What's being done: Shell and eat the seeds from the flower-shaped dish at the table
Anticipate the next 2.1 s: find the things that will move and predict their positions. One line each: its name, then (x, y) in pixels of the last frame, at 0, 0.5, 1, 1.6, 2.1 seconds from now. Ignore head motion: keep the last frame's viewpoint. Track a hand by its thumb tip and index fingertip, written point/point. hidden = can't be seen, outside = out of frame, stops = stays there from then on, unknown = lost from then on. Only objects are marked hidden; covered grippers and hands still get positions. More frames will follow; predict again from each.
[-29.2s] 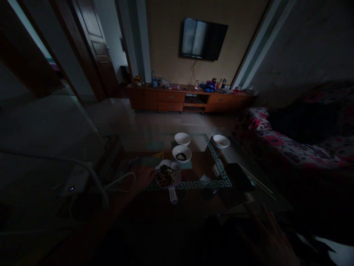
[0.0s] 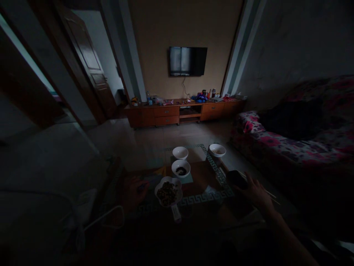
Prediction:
left hand: (148, 183)/(148, 184) (151, 192)/(151, 195) (156, 190)/(156, 192) (160, 184)/(160, 184) (153, 191)/(150, 191)

